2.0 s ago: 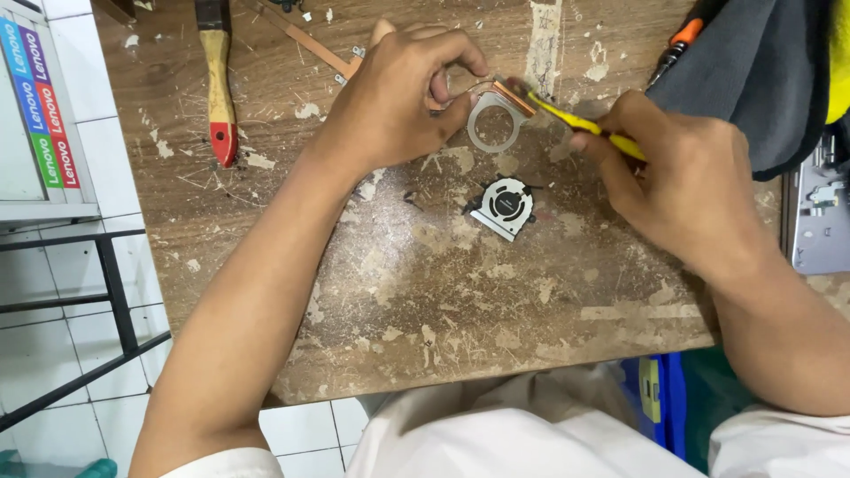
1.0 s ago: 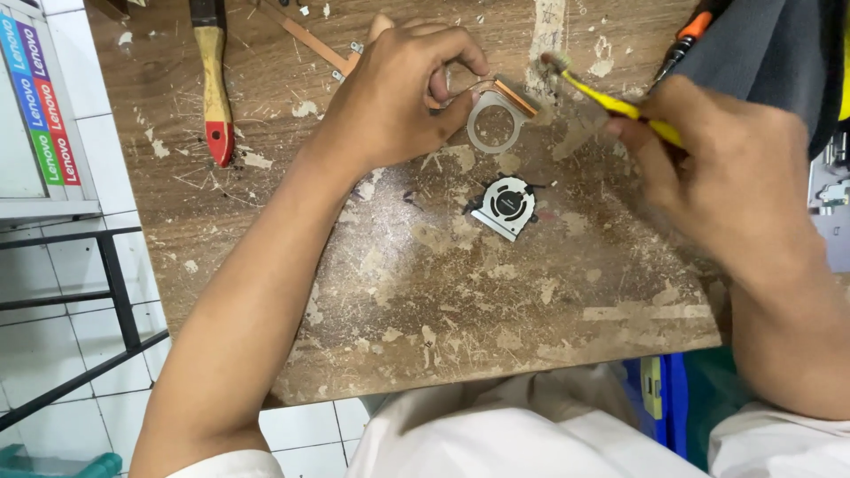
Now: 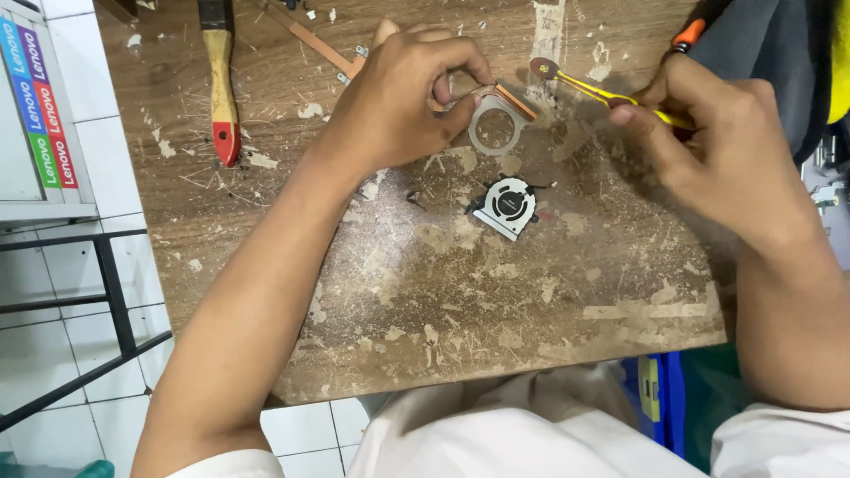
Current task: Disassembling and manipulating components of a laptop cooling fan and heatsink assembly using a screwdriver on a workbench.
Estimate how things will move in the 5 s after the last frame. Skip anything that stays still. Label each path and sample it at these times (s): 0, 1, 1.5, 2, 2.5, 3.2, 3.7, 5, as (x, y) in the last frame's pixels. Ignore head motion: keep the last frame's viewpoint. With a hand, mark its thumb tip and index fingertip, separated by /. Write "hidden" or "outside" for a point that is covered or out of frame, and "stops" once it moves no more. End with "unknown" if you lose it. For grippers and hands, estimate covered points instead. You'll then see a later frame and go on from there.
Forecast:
yellow toothbrush: (619, 101) (570, 128) (593, 147) (598, 141) (560, 125) (639, 79) (640, 102) (611, 133)
copper and black heatsink assembly: (361, 76) (361, 75) (362, 75) (363, 75) (360, 75) (360, 74) (354, 83) (357, 111)
orange and black screwdriver: (692, 29) (692, 29) (692, 29) (692, 29) (692, 29) (692, 29) (692, 29) (672, 43)
left hand: (482, 104)/(482, 93) (477, 108)/(473, 82) (473, 108)/(472, 88) (475, 108)/(472, 89) (476, 108)/(473, 90) (468, 83)/(473, 75) (481, 91)/(479, 98) (502, 128)/(495, 126)
right hand: (620, 111)/(662, 127) (572, 140)/(598, 154) (603, 161)/(643, 173) (608, 153)/(637, 159) (564, 135)/(597, 143) (643, 89)/(677, 93) (627, 117)/(678, 114) (679, 39)/(661, 28)

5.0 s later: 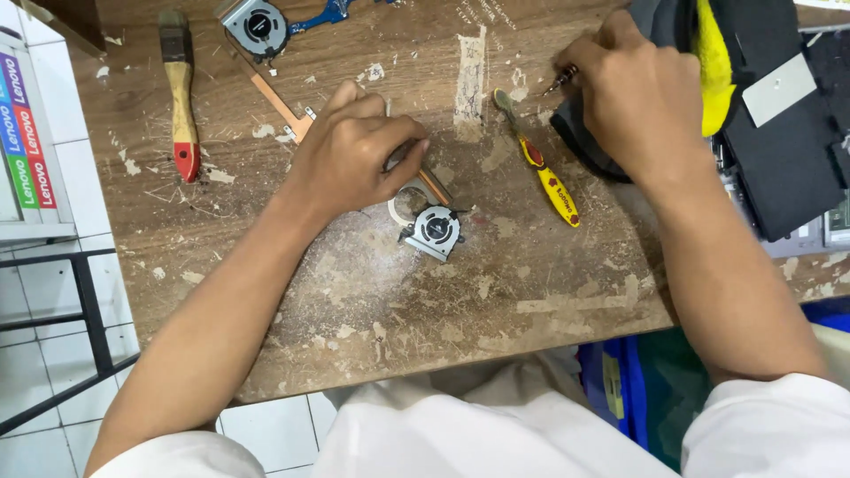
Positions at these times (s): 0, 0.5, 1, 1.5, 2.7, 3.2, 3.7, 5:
copper and black heatsink assembly: (305, 130) (317, 140) (318, 139) (318, 139) (318, 139) (318, 139) (318, 139) (324, 136)
small silver and black cooling fan: (436, 231) (434, 232) (433, 230) (418, 219) (419, 219) (406, 220) (401, 221) (412, 198)
orange and black screwdriver: (574, 69) (523, 99) (504, 212) (490, 223) (490, 227) (485, 247) (479, 223) (481, 204)
left hand: (432, 143)/(426, 141) (443, 256)/(450, 174) (454, 271)/(408, 189) (438, 257)/(409, 190) (409, 245)/(445, 197) (418, 213)/(406, 155) (416, 198)/(422, 162) (437, 221)/(415, 180)
right hand: (580, 65)/(566, 56) (527, 90)/(507, 75) (484, 206)/(482, 202) (461, 227)/(466, 213) (465, 220)/(456, 208) (461, 245)/(450, 231) (451, 223)/(450, 207) (451, 209)/(458, 188)

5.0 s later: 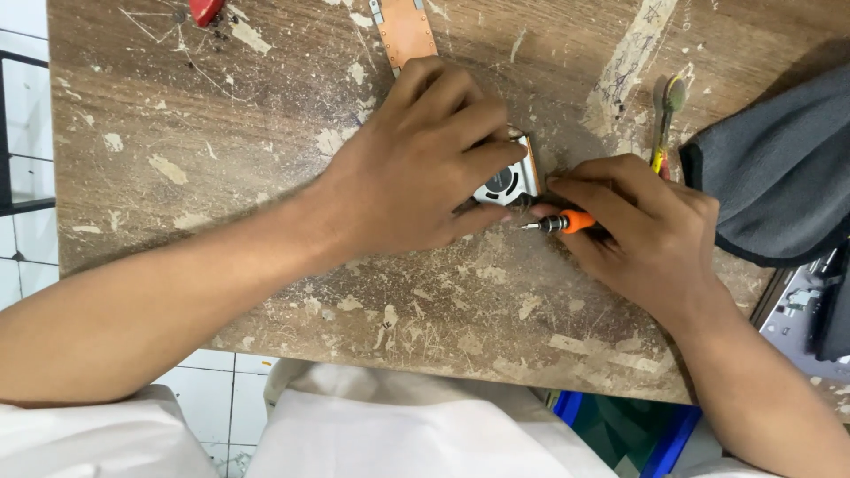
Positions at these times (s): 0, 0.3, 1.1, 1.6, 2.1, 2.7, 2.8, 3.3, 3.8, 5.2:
copper and black heatsink assembly: (408, 40) (408, 40) (399, 39) (409, 39) (405, 47) (386, 79) (386, 68) (385, 76) (386, 84) (390, 231)
small silver and black cooling fan: (503, 179) (504, 179) (500, 173) (519, 170) (541, 170) (548, 162) (549, 161) (554, 154) (555, 155) (562, 153)
orange and black screwdriver: (582, 220) (582, 222) (576, 231) (606, 218) (638, 210) (614, 300) (608, 293) (591, 265) (594, 277) (698, 246)
left hand: (512, 215)/(510, 154) (520, 220)/(507, 155) (460, 118)/(462, 120) (459, 115)/(470, 100) (474, 123)/(483, 115) (483, 127)/(505, 132) (483, 124)/(504, 128) (484, 130)/(510, 122) (496, 126)/(507, 133) (513, 187)/(523, 167)
right hand: (535, 207)/(555, 185) (535, 208)/(553, 185) (534, 205)/(529, 178) (563, 184)/(583, 139) (570, 173)/(595, 126) (559, 223)/(576, 203) (557, 218)/(578, 203) (551, 203)/(567, 199) (553, 215)/(581, 202) (607, 233)/(626, 178)

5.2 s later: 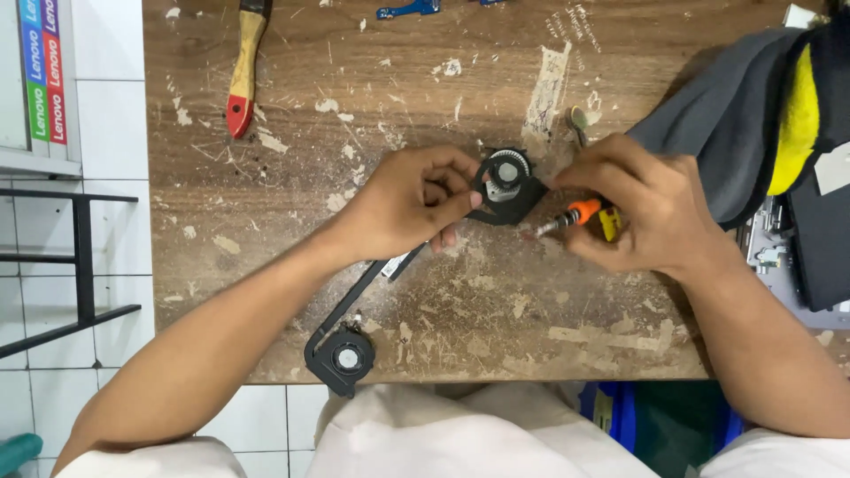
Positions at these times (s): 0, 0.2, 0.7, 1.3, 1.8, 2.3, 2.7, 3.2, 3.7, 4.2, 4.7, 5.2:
copper and black heatsink assembly: (396, 260) (394, 257) (392, 255) (393, 261) (388, 272) stops
small silver and black cooling fan: (507, 173) (505, 171) (506, 170) (506, 173) (503, 183) (500, 188) (505, 192) (506, 190) (505, 192) stops
orange and black screwdriver: (588, 208) (545, 256) (531, 253) (537, 246) stops
left hand: (477, 205)/(483, 189) (471, 203)/(478, 191) (469, 208)/(478, 188) (474, 216)/(483, 191) (485, 226)/(486, 197) (481, 218)/(480, 182) (480, 220)/(482, 193) (481, 217)/(489, 185) (480, 216)/(489, 173) (477, 214)/(485, 181) (473, 217)/(489, 177) (472, 218)/(484, 185)
right hand: (557, 224)/(562, 181) (539, 253)/(534, 246) (518, 274)/(526, 240) (521, 206)/(527, 143) (516, 199)/(521, 157) (537, 195)/(509, 151) (558, 204)/(516, 157) (557, 207)/(520, 157) (545, 214)/(522, 154) (548, 214)/(530, 151) (540, 217)/(540, 147) (536, 218)/(539, 148)

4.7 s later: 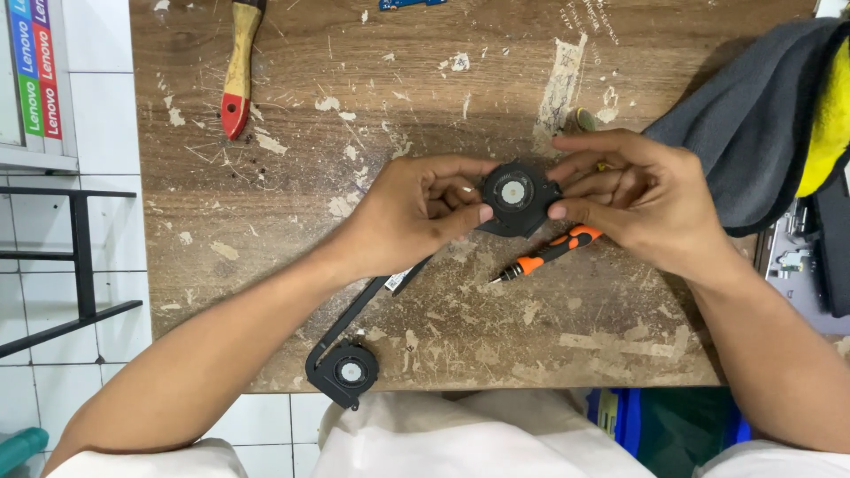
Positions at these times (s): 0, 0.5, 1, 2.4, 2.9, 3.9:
copper and black heatsink assembly: (396, 278) (393, 277) (392, 281) (437, 252) (441, 248) (449, 263)
small silver and black cooling fan: (513, 193) (511, 193) (507, 198) (524, 156) (524, 149) (526, 170)
left hand: (484, 221)/(500, 177) (482, 222)/(494, 186) (479, 229)/(493, 204) (529, 183)/(530, 149) (531, 179)/(537, 105) (523, 191)/(538, 128)
right hand: (554, 220)/(555, 146) (550, 222)/(554, 148) (544, 224)/(550, 163) (554, 178)/(561, 173) (557, 172)/(560, 165) (552, 187)/(557, 178)

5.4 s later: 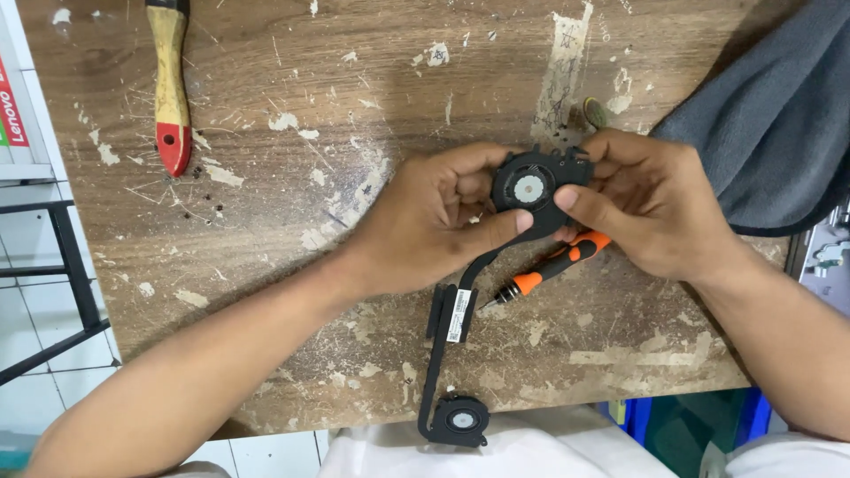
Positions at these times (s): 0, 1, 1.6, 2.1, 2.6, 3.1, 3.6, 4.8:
copper and black heatsink assembly: (453, 311) (427, 292) (426, 284) (429, 285) (431, 284) (429, 289) stops
small silver and black cooling fan: (529, 190) (478, 161) (479, 147) (485, 149) (487, 149) (492, 149) stops
orange and black screwdriver: (552, 266) (552, 266) (607, 257) (766, 108) (728, 115) (729, 127) (681, 157) (673, 171)
left hand: (525, 228)/(538, 169) (491, 196)/(506, 136) (485, 184)/(494, 112) (493, 183)/(495, 117) (493, 186)/(494, 96) (491, 195)/(519, 174) (512, 198)/(519, 178) (508, 208)/(512, 196)
right hand: (560, 201)/(555, 186) (633, 117)/(652, 122) (616, 273)/(599, 245) (721, 110)/(805, 78) (693, 100)/(801, 81) (715, 123)/(820, 61) (669, 161)/(775, 115) (654, 177)/(749, 128)

